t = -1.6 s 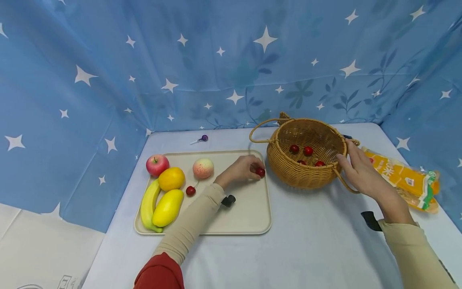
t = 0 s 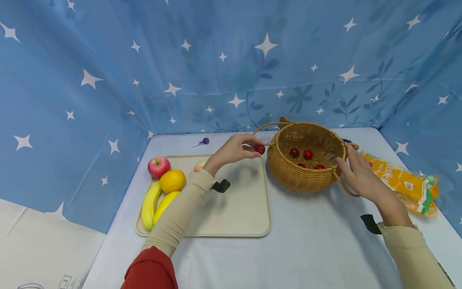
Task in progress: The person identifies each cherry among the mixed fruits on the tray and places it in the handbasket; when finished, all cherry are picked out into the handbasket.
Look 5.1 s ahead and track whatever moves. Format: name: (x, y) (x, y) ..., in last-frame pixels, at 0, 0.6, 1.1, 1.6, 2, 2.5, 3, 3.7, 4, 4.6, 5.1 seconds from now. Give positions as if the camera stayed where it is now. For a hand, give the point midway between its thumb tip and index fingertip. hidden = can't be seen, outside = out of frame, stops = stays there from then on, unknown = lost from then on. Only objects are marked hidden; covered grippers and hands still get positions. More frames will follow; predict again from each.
dark red cherry: (261, 149) (268, 140) (282, 137) (295, 138) (302, 146) (306, 159) hidden hidden hidden hidden hidden
left hand: (265, 151) (273, 142) (288, 139) (300, 140) (308, 147) (314, 152) (313, 151) (311, 148) (302, 147) (282, 147) (262, 160)

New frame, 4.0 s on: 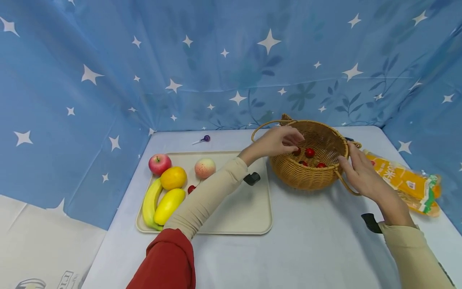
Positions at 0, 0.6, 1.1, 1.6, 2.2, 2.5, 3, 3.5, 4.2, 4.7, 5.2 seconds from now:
dark red cherry: (191, 189) (191, 189) (191, 189) (191, 189) (191, 189) (191, 189) (191, 189) (193, 190) (195, 189) (197, 182) (206, 167)
left hand: (304, 145) (285, 145) (264, 158) (245, 172) (220, 180) (206, 184) (198, 189) (199, 191) (201, 191) (202, 186) (212, 170)

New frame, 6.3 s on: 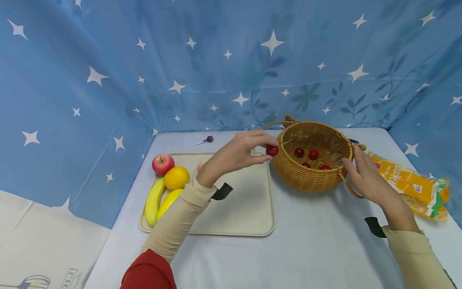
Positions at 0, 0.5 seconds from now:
dark red cherry: (272, 150) (302, 147)
left hand: (279, 154) (309, 150)

